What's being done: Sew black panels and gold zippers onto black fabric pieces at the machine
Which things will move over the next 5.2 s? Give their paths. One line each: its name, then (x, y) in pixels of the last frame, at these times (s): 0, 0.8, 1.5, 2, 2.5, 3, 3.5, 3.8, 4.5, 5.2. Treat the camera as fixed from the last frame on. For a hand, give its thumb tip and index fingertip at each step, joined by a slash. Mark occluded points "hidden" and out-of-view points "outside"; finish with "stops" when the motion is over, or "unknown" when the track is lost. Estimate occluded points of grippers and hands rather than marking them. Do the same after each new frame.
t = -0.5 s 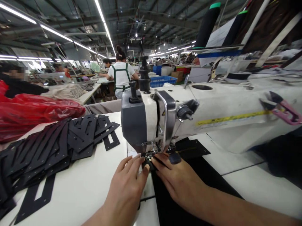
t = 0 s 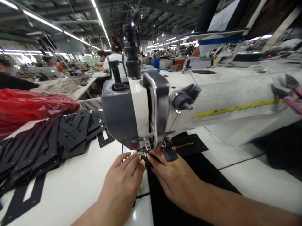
black fabric piece with panel and gold zipper: (182, 154) (177, 151) (177, 148) (167, 171) (163, 188) (171, 204) (173, 191) (162, 198) (165, 195) (165, 199)
left hand: (144, 169)/(147, 164) (141, 160)/(143, 162) (140, 160)/(142, 162) (139, 176)/(143, 175) outside/(182, 207) (154, 179)/(158, 173) (138, 171)/(149, 167) (138, 209)/(152, 203) (142, 188)/(152, 182) (140, 184)/(150, 174)
right hand: (155, 165)/(144, 162) (154, 161)/(141, 156) (155, 158)/(145, 158) (172, 200)/(160, 178) unknown

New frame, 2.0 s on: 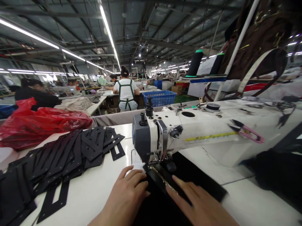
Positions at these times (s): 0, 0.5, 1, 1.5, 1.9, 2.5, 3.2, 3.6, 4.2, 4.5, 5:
black fabric piece with panel and gold zipper: (171, 182) (168, 187) (173, 196) (175, 196) (167, 205) (169, 203) (169, 207) (171, 213) stops
left hand: (148, 184)/(151, 184) (177, 225)/(182, 206) (161, 184)/(164, 180) (150, 177)/(158, 175) (150, 207)/(159, 206) (151, 196)/(158, 191) (149, 193)/(157, 185) (151, 202)/(160, 189) (145, 200)/(153, 176) (147, 199)/(161, 184) (150, 201)/(161, 188)
right hand: (175, 208)/(165, 188) (182, 199)/(174, 196) (185, 185)/(186, 190) (154, 219)/(148, 204) (183, 155)/(176, 156) (179, 157)/(179, 164) (175, 169)/(176, 172) (175, 161)/(176, 163) (164, 182)/(156, 173) (164, 183)/(155, 173) (164, 185)/(154, 175)

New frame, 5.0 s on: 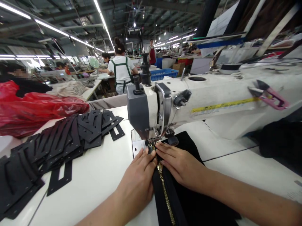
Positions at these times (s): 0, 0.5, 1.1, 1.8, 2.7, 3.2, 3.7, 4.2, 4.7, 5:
black fabric piece with panel and gold zipper: (169, 182) (170, 175) (173, 171) (176, 178) (173, 166) (169, 162) (165, 154) (161, 162) (160, 160) (162, 162)
left hand: (150, 175)/(161, 163) (148, 169)/(159, 157) (159, 197)/(166, 187) (156, 199)/(168, 189) (157, 181)/(160, 170) (155, 170)/(159, 161) (149, 158)/(155, 154) (150, 157)/(155, 157) (150, 161)/(155, 161) (151, 159)/(156, 158)
right hand: (164, 160)/(153, 152) (164, 161)/(154, 155) (174, 214)/(167, 194) outside/(169, 204) unknown

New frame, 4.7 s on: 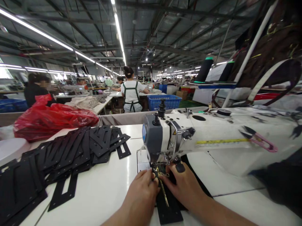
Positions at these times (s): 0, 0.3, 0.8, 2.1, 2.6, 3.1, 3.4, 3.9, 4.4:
black fabric piece with panel and gold zipper: (166, 187) (168, 189) (167, 186) (171, 173) (171, 169) (166, 170) (161, 171) (158, 172) (158, 172)
left hand: (157, 186)/(162, 187) (158, 184)/(163, 184) (158, 182)/(161, 184) (156, 191)/(162, 185) (155, 181)/(161, 176) (155, 189)/(161, 185) (156, 183)/(161, 180) (156, 176)/(159, 179) (155, 175)/(157, 179)
right hand: (164, 173)/(165, 171) (163, 170)/(163, 171) (163, 168)/(164, 171) (174, 201)/(162, 194) (169, 184)/(158, 180) (169, 188)/(161, 182) (170, 180)/(160, 176) (167, 176)/(158, 175) (157, 177)/(157, 175)

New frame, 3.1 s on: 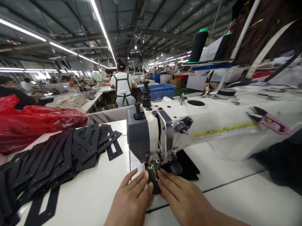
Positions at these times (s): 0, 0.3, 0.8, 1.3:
black fabric piece with panel and gold zipper: (160, 168) (155, 170) stops
left hand: (148, 193)/(156, 187) (150, 186)/(156, 181) (150, 177)/(154, 179) (149, 175)/(152, 180)
right hand: (165, 190)/(156, 182) (165, 181)/(155, 176) (162, 174)/(153, 174) (152, 176)/(153, 173)

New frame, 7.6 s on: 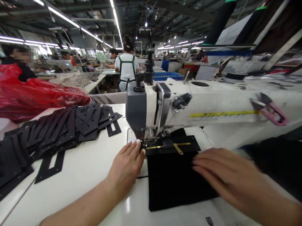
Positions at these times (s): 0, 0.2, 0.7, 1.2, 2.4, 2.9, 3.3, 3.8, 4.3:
black fabric piece with panel and gold zipper: (172, 157) (177, 150) (180, 148) (177, 145) (178, 144) (181, 145) (179, 145) (190, 190) (188, 218)
left hand: (139, 158)/(145, 152) (136, 160)/(145, 153) (138, 159)/(146, 154) (141, 154)/(146, 151) (140, 150)/(143, 151) (139, 150)/(144, 150) (138, 150)/(144, 150) (150, 188)/(155, 170) (144, 202)/(136, 197)

